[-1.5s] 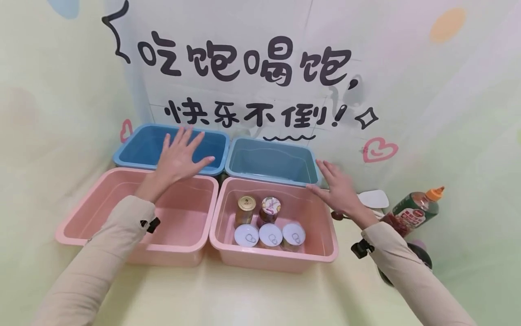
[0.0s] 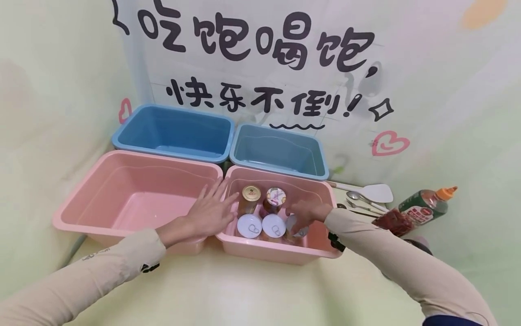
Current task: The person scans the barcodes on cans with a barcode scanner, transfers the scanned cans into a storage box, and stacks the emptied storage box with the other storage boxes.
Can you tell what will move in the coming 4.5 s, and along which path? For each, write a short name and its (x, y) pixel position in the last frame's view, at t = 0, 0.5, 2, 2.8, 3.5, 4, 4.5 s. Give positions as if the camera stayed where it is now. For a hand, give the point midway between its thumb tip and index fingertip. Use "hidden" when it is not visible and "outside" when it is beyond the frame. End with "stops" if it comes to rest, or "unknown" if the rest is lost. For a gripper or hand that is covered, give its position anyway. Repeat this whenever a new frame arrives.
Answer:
green-labelled pull-tab can: (296, 230) (295, 231) (316, 204) (373, 224) (389, 244) (387, 244) (387, 240)
right hand: (290, 226) (288, 228) (320, 206) (376, 226) (394, 249) (390, 244) (389, 240)

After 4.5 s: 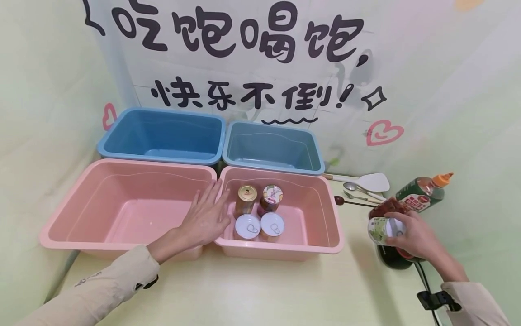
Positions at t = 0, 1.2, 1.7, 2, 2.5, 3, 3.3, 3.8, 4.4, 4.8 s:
green-labelled pull-tab can: (386, 231) (291, 144) (259, 146) (252, 150) (245, 155) (245, 159) (245, 160) hidden hidden hidden
right hand: (388, 231) (295, 141) (259, 142) (252, 146) (246, 153) (249, 158) (249, 159) (250, 146) (272, 169) (272, 218)

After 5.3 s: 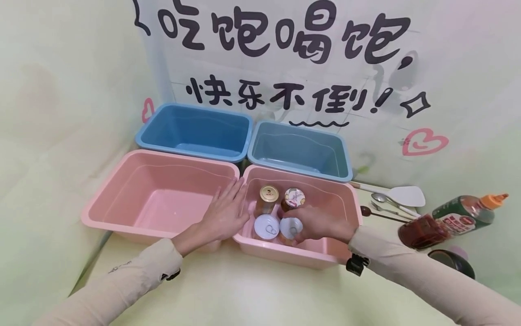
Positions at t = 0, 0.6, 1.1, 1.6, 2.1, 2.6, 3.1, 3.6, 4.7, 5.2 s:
yellow-labelled pull-tab can: (290, 230) (287, 234) (285, 233) (284, 233) (284, 234) (284, 232) (284, 232) (289, 235) (325, 205) (342, 201)
right hand: (288, 235) (286, 239) (287, 237) (287, 238) (287, 236) (285, 236) (283, 236) (289, 239) (329, 206) (348, 202)

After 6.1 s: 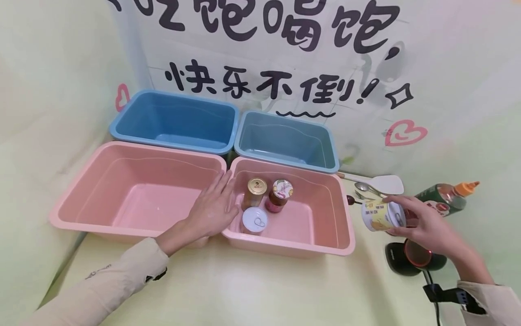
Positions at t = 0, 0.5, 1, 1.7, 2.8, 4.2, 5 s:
yellow-labelled pull-tab can: (383, 216) (394, 227) (402, 232) (404, 235) (404, 237) (405, 243) (401, 211)
right hand: (390, 218) (400, 231) (407, 237) (407, 237) (410, 237) (409, 248) (406, 213)

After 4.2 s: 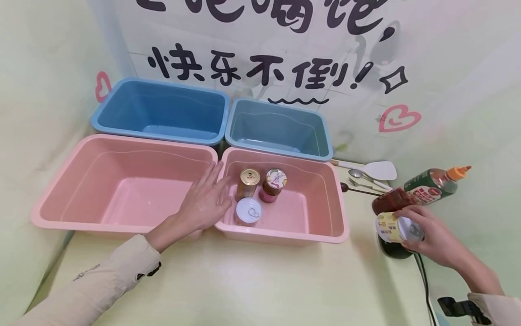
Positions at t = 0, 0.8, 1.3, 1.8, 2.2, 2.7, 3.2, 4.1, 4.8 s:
yellow-labelled pull-tab can: (398, 228) (394, 198) (337, 137) (288, 134) (281, 141) (278, 146) hidden hidden hidden
right hand: (402, 233) (399, 199) (338, 136) (287, 133) (280, 141) (278, 147) (272, 149) (275, 136) (274, 155)

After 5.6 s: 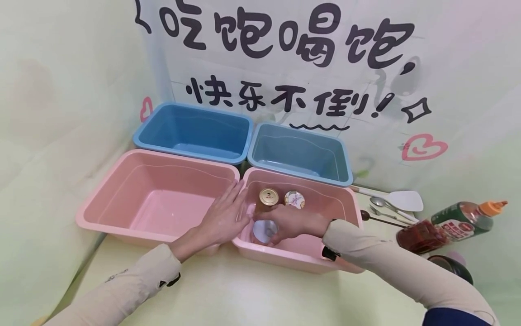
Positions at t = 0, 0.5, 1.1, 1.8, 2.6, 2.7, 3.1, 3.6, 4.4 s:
orange-labelled pull-tab can: (264, 232) (261, 232) (264, 236) (268, 238) (280, 220) (286, 216) (305, 212) (327, 212) (381, 216)
right hand: (260, 235) (257, 235) (261, 239) (265, 240) (280, 223) (287, 219) (305, 214) (330, 214) (385, 220)

